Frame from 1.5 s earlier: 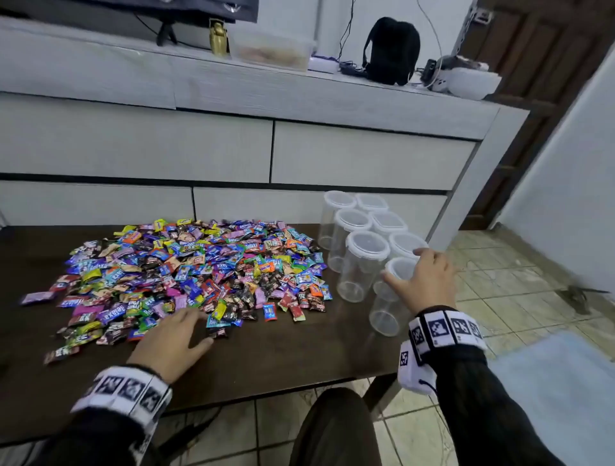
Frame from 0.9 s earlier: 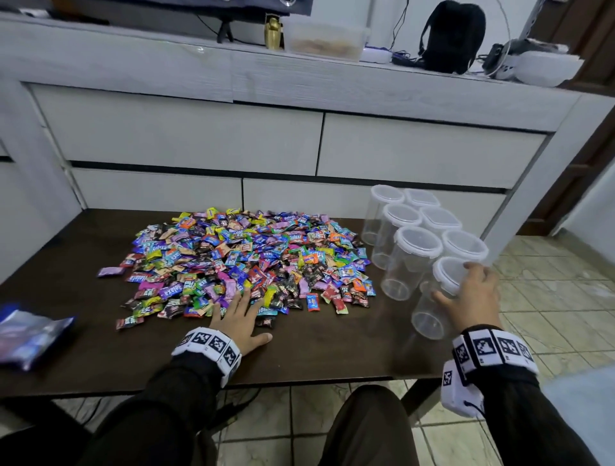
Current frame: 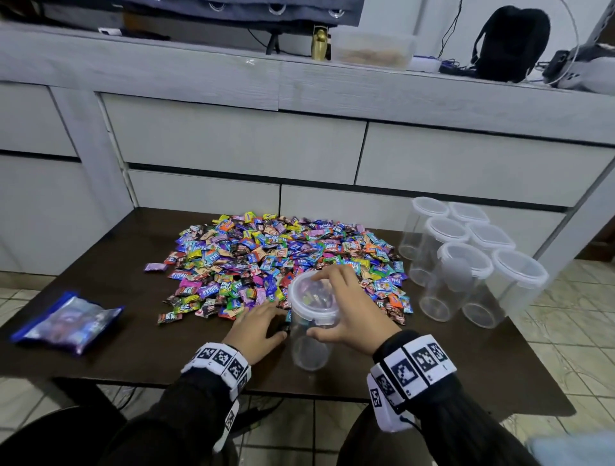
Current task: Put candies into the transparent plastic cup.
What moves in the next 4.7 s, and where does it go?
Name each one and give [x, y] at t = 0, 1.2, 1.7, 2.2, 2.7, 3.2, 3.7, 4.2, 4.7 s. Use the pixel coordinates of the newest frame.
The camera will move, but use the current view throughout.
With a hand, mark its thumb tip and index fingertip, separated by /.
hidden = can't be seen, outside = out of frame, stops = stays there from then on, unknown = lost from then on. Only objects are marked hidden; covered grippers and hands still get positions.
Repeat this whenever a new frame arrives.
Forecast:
transparent plastic cup: [312, 329] [316, 329] [317, 314] [320, 317] [326, 315] [327, 302] [319, 323] [321, 321] [312, 323]
round clear plastic lid: [316, 295] [324, 303] [326, 284] [332, 297] [343, 294] [338, 285] [337, 290] [332, 292] [320, 282]
left hand: [287, 330]/[287, 307] [326, 348]/[330, 298] [346, 327]/[316, 276] [336, 338]/[326, 282] [350, 333]/[334, 277] [351, 314]/[311, 275] [346, 334]/[331, 271] [342, 335]/[327, 280] [335, 314]/[319, 280]
right hand: [306, 333]/[312, 278] [321, 262]/[328, 279] [328, 253]/[342, 275] [318, 258]/[330, 274] [353, 255]/[351, 271] [337, 253]/[340, 274] [315, 259]/[330, 265] [339, 266]/[345, 266] [291, 292]/[312, 264]

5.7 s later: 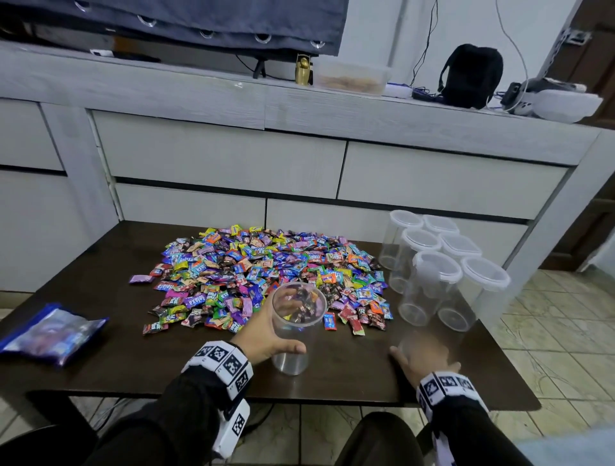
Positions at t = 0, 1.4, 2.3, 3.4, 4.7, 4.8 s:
round clear plastic lid: [425, 352] [410, 337] stops
handful of wrapped candies: hidden hidden [244, 258] [316, 297] [294, 341] [294, 341]
handful of wrapped candies: hidden hidden [338, 278] [346, 279] [333, 250] [334, 249]
left hand: [309, 351]/[296, 292] [256, 303]/[258, 279] [254, 252]/[250, 257] [328, 294]/[314, 292] [327, 299]/[319, 302] [328, 300]/[322, 304]
right hand: [390, 342]/[414, 331] [312, 305]/[316, 283] [332, 282]/[336, 277] [340, 282]/[344, 275] [324, 253]/[325, 246] [323, 253]/[325, 246]

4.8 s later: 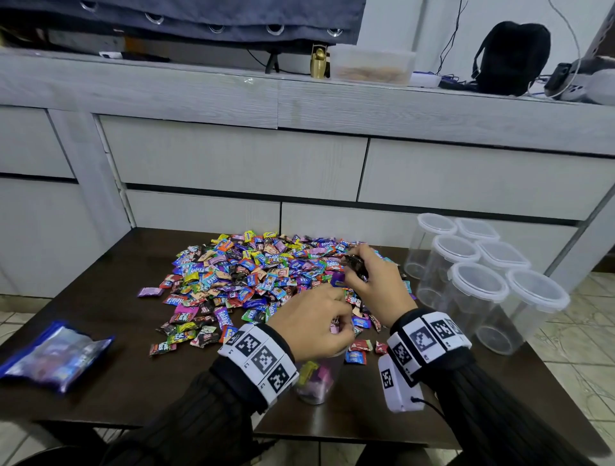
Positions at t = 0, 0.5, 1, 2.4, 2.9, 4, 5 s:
handful of wrapped candies: [357, 264] [365, 257] [325, 297] hidden hidden hidden hidden
left hand: [351, 326]/[344, 329] [356, 332]/[345, 287] [334, 360]/[321, 279] [281, 297]/[274, 279] [270, 346]/[239, 296] [276, 329]/[272, 297] [279, 247]/[280, 248]
right hand: [345, 269]/[346, 261] [352, 257]/[353, 253] [313, 301]/[309, 292] [349, 294]/[361, 271] [324, 340]/[356, 305] [311, 334]/[312, 309] [357, 285]/[352, 269]

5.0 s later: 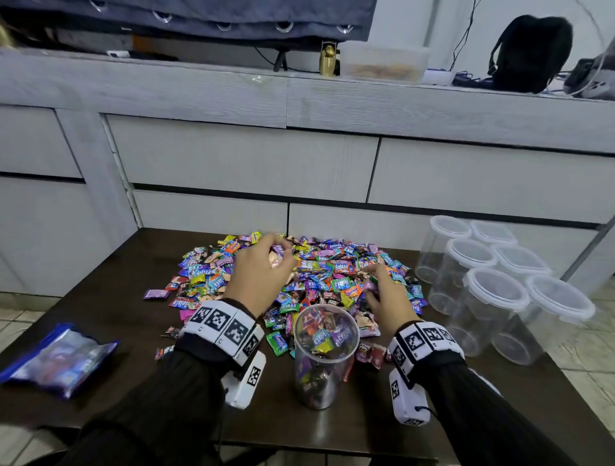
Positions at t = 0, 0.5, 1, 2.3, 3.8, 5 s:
handful of wrapped candies: [276, 257] [339, 316] [340, 322] [343, 313] hidden hidden
handful of wrapped candies: [371, 285] [363, 263] [361, 264] [371, 270] [326, 308] hidden
left hand: [288, 251]/[289, 252] [348, 317]/[346, 314] [353, 322]/[346, 316] [357, 316]/[357, 313] [347, 371]/[331, 288] [312, 347]/[313, 298]
right hand: [367, 290]/[363, 274] [355, 269]/[351, 247] [353, 269]/[348, 246] [364, 273]/[362, 254] [325, 304]/[317, 291] [371, 293]/[376, 278]

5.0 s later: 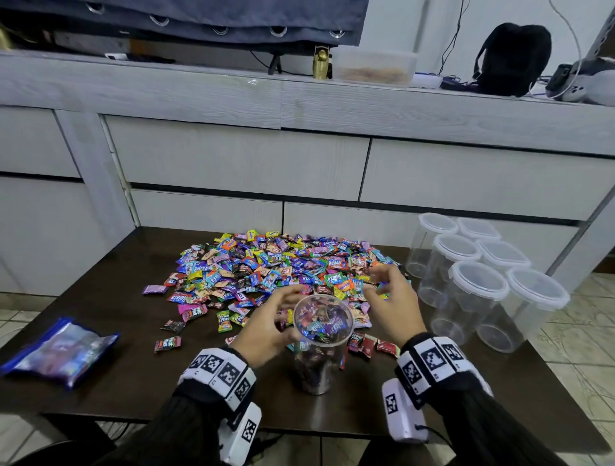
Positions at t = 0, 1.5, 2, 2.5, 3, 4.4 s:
handful of wrapped candies: hidden hidden hidden hidden [273, 259] [330, 310]
handful of wrapped candies: hidden hidden hidden hidden [351, 280] [340, 259]
left hand: [305, 332]/[306, 290] [287, 323]/[285, 301] [295, 322]/[285, 308] [293, 310]/[285, 297] [283, 253]/[276, 258] [341, 305]/[326, 298]
right hand: [361, 285]/[366, 270] [315, 329]/[313, 299] [301, 323]/[315, 302] [314, 323]/[316, 301] [342, 280]/[342, 270] [330, 259]/[330, 248]

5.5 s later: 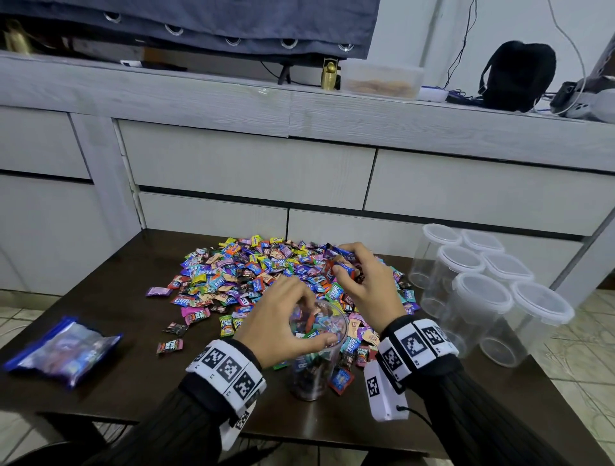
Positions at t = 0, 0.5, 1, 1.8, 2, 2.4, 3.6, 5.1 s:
handful of wrapped candies: [345, 265] [322, 299] [313, 314] [313, 328] stops
handful of wrapped candies: hidden hidden hidden hidden hidden [369, 340] hidden [312, 299]
left hand: [337, 337]/[312, 310] [330, 367]/[314, 281] [333, 360]/[318, 300] [330, 360]/[319, 297] [327, 357]/[316, 298] [330, 359]/[319, 298] [327, 355]/[325, 295] [331, 351]/[320, 297]
right hand: [334, 265]/[335, 254] [316, 303]/[310, 290] [304, 312]/[303, 299] [321, 317]/[306, 320] [324, 304]/[313, 304] [348, 355]/[382, 310] [315, 344]/[313, 324] [317, 297]/[308, 285]

